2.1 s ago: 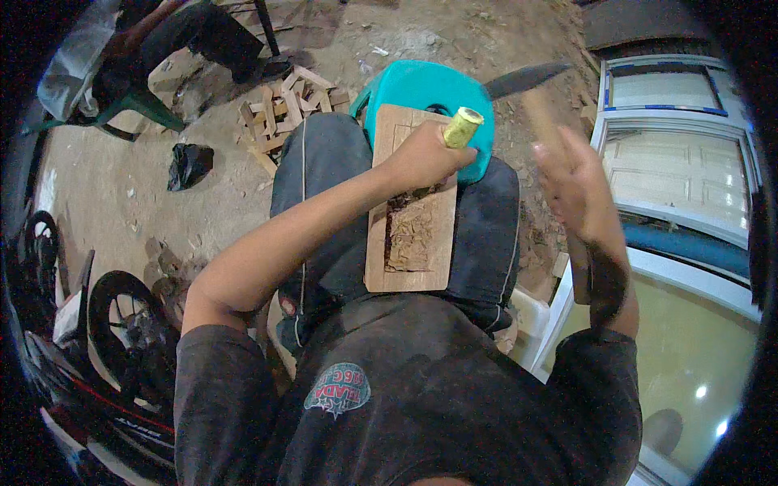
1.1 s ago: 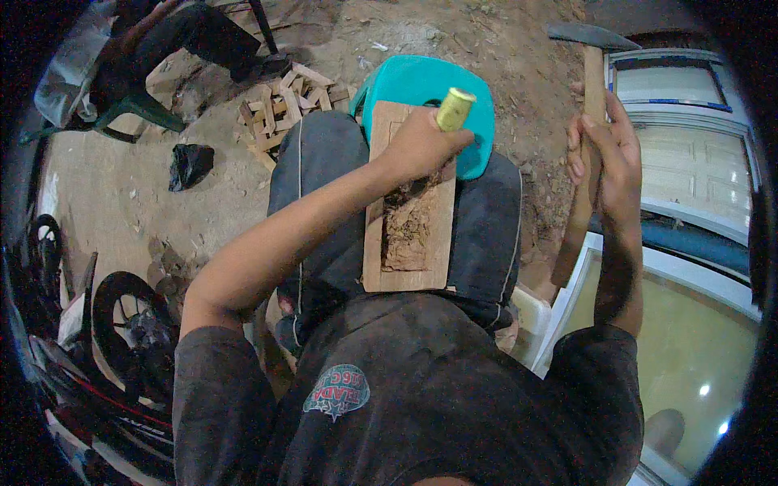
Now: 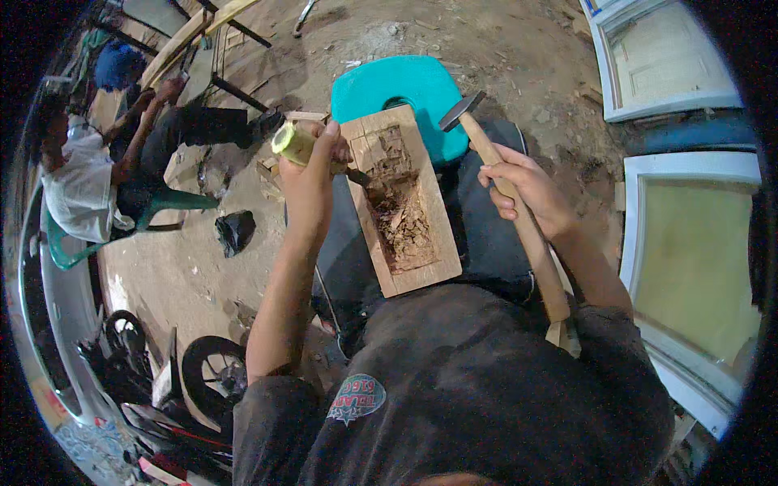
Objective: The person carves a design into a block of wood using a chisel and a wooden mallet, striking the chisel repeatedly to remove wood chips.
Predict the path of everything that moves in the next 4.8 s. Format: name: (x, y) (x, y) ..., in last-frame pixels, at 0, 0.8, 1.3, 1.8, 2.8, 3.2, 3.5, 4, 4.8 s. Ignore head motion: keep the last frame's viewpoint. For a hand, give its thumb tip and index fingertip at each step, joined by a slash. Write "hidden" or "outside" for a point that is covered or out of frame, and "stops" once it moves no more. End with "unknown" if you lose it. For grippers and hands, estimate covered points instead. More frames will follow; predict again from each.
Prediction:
yellow-handled chisel: (316, 154) (333, 155) (337, 150) (354, 155) (355, 131) (368, 132) (368, 129) (367, 126) (370, 119)
wooden-handled hammer: (508, 194) (500, 194) (501, 182) (553, 136) (459, 133) (467, 116) (503, 92) (467, 118) (465, 113)
left hand: (334, 126)/(330, 139) (364, 138)/(351, 145) (371, 132)/(364, 146) (389, 150)/(380, 151) (384, 126)/(376, 137) (393, 133)/(384, 142) (395, 132)/(389, 137) (391, 126)/(384, 139) (391, 122)/(384, 134)
right hand: (487, 168)/(476, 155) (481, 170)/(468, 159) (490, 152)/(471, 152) (551, 117)/(530, 112) (476, 142)/(464, 134) (475, 127)/(484, 114) (490, 118)/(480, 97) (470, 121)/(472, 112) (463, 107)/(474, 93)

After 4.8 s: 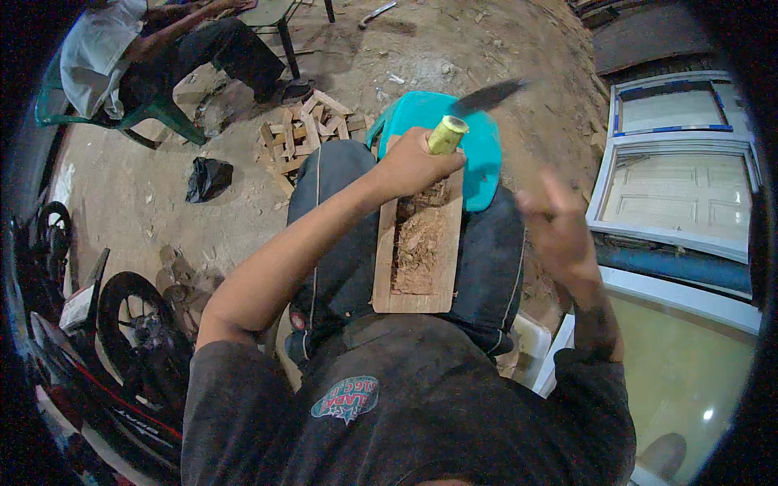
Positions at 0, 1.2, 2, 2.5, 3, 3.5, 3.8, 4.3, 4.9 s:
yellow-handled chisel: (441, 146) (444, 145) (440, 136) (441, 135) (430, 147) (432, 185) (451, 213) (433, 186) (434, 153)
wooden-handled hammer: (535, 188) (617, 152) (560, 162) (609, 165) (611, 185) (507, 237) (519, 235) (516, 236) (514, 268)
left hand: (460, 159)/(444, 164) (461, 156)/(448, 161) (459, 150)/(442, 156) (460, 149)/(444, 153) (455, 155)/(443, 162) (456, 191)/(444, 194) (467, 227)/(465, 220) (454, 195)/(444, 192) (464, 159)/(439, 166)
right hand: (540, 185)/(545, 177) (604, 150)/(589, 148) (551, 162)/(546, 162) (584, 157)/(570, 159) (598, 188)/(584, 188) (495, 231)/(494, 236) (502, 238)/(501, 237) (502, 232)/(501, 233) (507, 251)/(502, 239)

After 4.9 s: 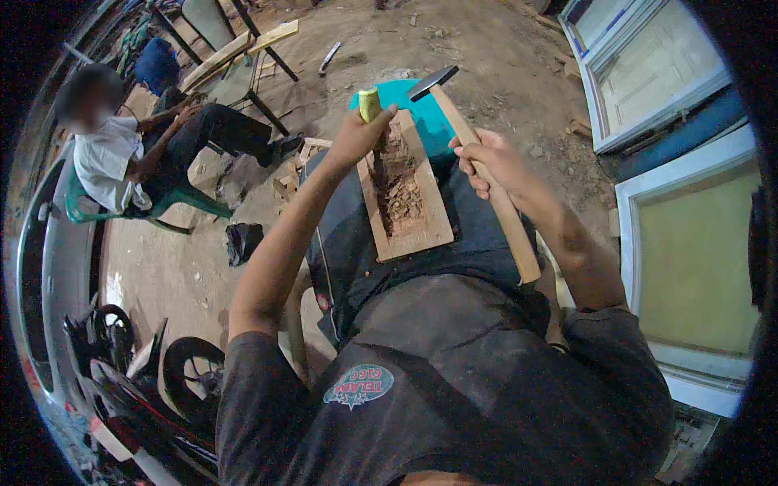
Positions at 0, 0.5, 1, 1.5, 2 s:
yellow-handled chisel: (371, 117) (358, 109) (366, 118) (392, 135) (403, 156)
wooden-handled hammer: (479, 164) (475, 164) (473, 157) (467, 137) (449, 150)
left hand: (394, 108)/(383, 125) (357, 88)/(365, 86) (375, 107)/(378, 104) (412, 138)/(410, 127) (416, 174)/(417, 154)
right hand: (458, 150)/(454, 147) (458, 154)/(449, 143) (451, 151)/(451, 154) (439, 142)/(447, 137) (421, 153)/(425, 151)

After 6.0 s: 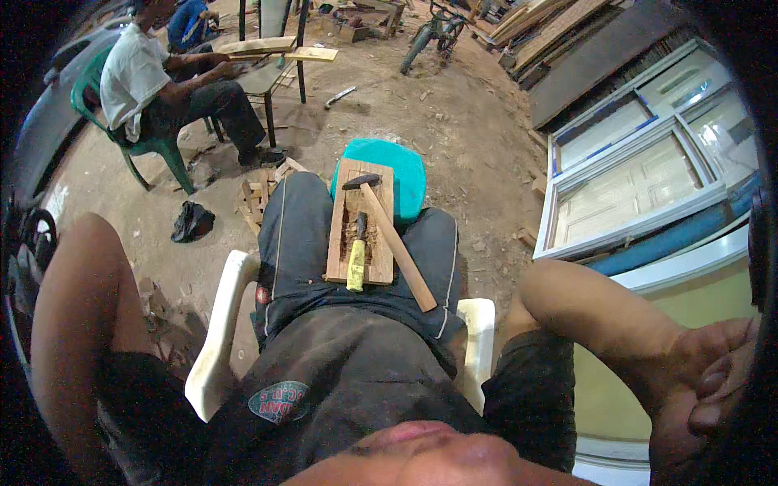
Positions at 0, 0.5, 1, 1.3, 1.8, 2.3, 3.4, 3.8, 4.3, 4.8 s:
yellow-handled chisel: (357, 252) (357, 252) (357, 252) (357, 252) (357, 252) (357, 252) (366, 183) (362, 167) (363, 168) (366, 173)
wooden-handled hammer: (389, 236) (389, 236) (389, 236) (389, 236) (389, 236) (389, 236) (423, 221) (424, 209) stops
left hand: (367, 219)/(364, 220) (362, 203)/(361, 204) (364, 206)/(364, 205) (364, 205)/(364, 204) (350, 197)/(350, 195) (172, 156)/(200, 126) (368, 190)/(372, 173) (368, 167)/(372, 155) (368, 172)/(372, 159) (369, 180)/(374, 162)

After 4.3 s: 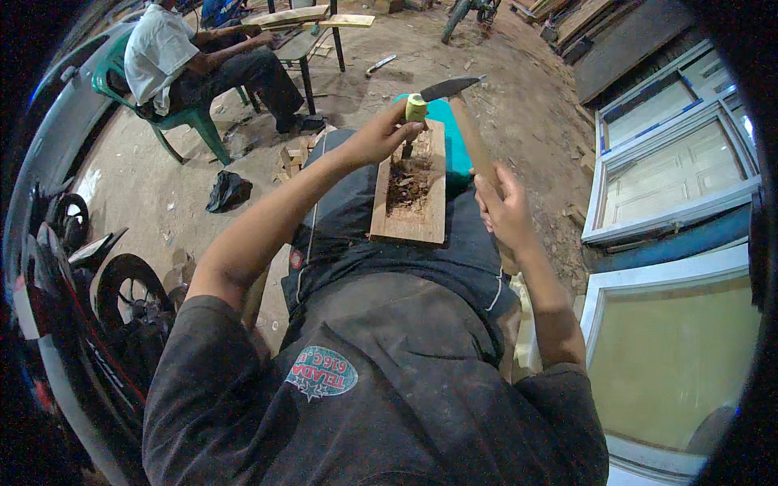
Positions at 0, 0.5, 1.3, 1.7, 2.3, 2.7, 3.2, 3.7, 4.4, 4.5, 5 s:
yellow-handled chisel: (413, 120) (417, 125) (418, 136) (415, 135) (418, 134) (419, 134) (417, 133) (405, 125) (404, 118) (402, 119) (407, 111)
wooden-handled hammer: (483, 164) (484, 170) (546, 163) (530, 162) (488, 175) (505, 165) (505, 167) (504, 180) (467, 203) (466, 205) (478, 209)
left hand: (419, 126)/(423, 113) (421, 134)/(426, 116) (421, 146)/(424, 135) (417, 147)/(423, 136) (421, 147)/(422, 137) (423, 148)/(423, 137) (425, 146)/(426, 137) (410, 137)/(412, 130) (411, 131)/(409, 125) (413, 128)/(410, 125) (418, 122)/(416, 118)
right hand: (475, 182)/(475, 173) (474, 185)/(477, 178) (521, 178)/(523, 170) (509, 186)/(506, 176) (489, 181)/(492, 174) (493, 175)/(492, 172) (495, 175)/(495, 175) (491, 168)/(490, 179) (451, 191)/(452, 188) (452, 193)/(451, 191) (464, 197)/(466, 195)

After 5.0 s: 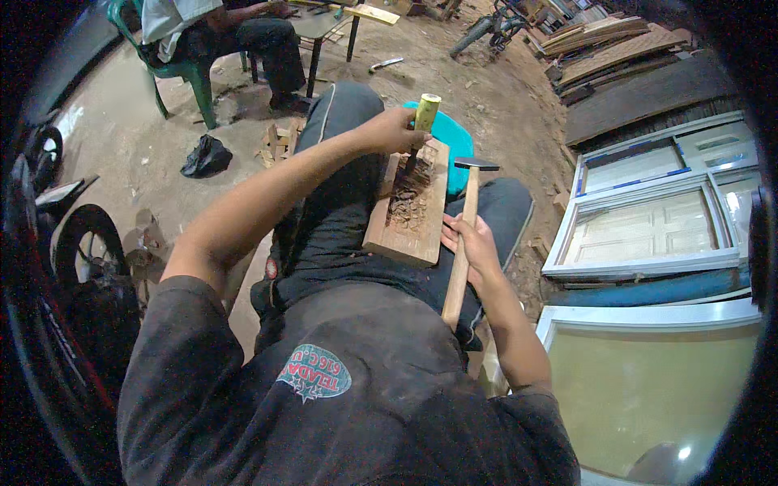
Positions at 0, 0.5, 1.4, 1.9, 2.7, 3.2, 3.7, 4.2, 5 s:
yellow-handled chisel: (422, 126) (426, 137) (424, 132) (443, 142) (438, 142) (444, 145) stops
wooden-handled hammer: (466, 234) (460, 233) (493, 213) (533, 196) (519, 196) (522, 199) (515, 200) (506, 194) (607, 223)
left hand: (429, 139)/(426, 134) (427, 148)/(427, 140) (432, 146)/(431, 137) (445, 154)/(447, 141) stops
right hand: (453, 220)/(456, 218) (448, 219)/(447, 214) (491, 205)/(481, 204) (518, 194)/(512, 188) (520, 197)/(516, 193) (519, 195)/(513, 195) (514, 198)/(519, 195) (500, 194)/(502, 193) (593, 208)/(587, 196)

